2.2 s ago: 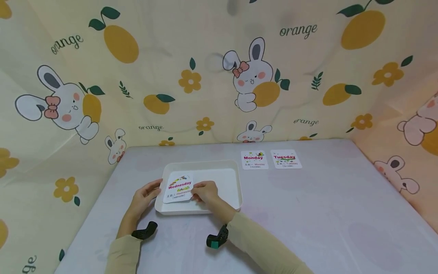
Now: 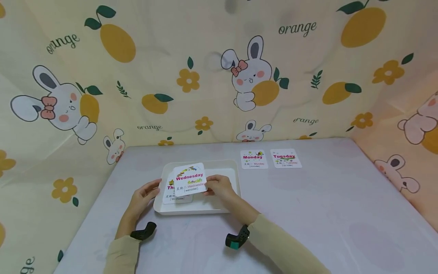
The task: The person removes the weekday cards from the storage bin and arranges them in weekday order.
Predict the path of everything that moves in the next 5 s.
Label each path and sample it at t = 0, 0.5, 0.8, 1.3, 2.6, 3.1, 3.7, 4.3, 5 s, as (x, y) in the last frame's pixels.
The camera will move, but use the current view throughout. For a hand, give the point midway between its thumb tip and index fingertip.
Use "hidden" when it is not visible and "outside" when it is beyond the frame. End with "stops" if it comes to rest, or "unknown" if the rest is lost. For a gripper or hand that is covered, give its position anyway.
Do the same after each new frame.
Wednesday flashcard: (190, 179) (197, 176) (203, 171) (209, 168) (243, 150) (252, 147) (264, 145) (271, 143) (279, 142)
right hand: (209, 182) (217, 180) (222, 176) (230, 172) (262, 158) (272, 154) (283, 152) (290, 149) (294, 149)

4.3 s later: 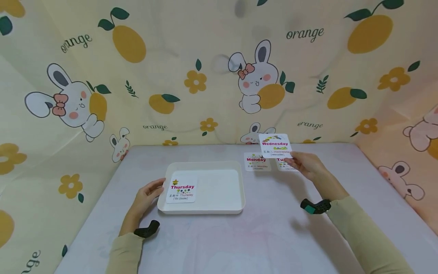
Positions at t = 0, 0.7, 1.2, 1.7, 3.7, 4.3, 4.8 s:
Wednesday flashcard: (276, 145) (283, 145) (294, 144) (302, 145) hidden (323, 157) (324, 159)
right hand: (294, 152) (298, 152) (310, 153) (316, 152) unknown

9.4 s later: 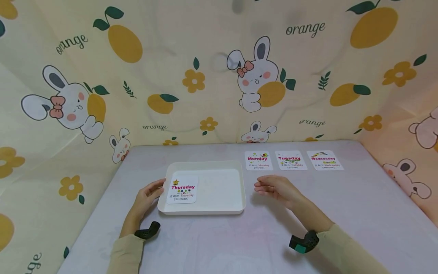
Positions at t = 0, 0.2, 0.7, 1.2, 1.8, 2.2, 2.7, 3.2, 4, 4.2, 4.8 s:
right hand: (262, 181) (252, 184) (233, 190) (220, 189) (210, 190) (206, 189) (202, 189) stops

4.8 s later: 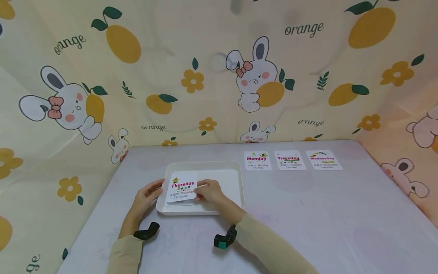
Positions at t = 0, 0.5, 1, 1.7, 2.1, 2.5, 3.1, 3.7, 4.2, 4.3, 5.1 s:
Thursday flashcard: (182, 186) (189, 184) (199, 185) (217, 189) (229, 189) (240, 187) (255, 183) (262, 185) (263, 187) stops
right hand: (199, 188) (207, 187) (218, 187) (237, 190) (249, 190) (258, 189) (272, 187) (278, 188) (279, 191) stops

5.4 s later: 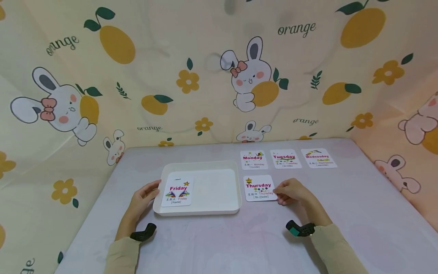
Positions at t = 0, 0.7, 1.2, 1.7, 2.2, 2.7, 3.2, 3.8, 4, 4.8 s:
right hand: (277, 194) (274, 192) (258, 190) (237, 193) (221, 190) (208, 193) (200, 193) (197, 192) stops

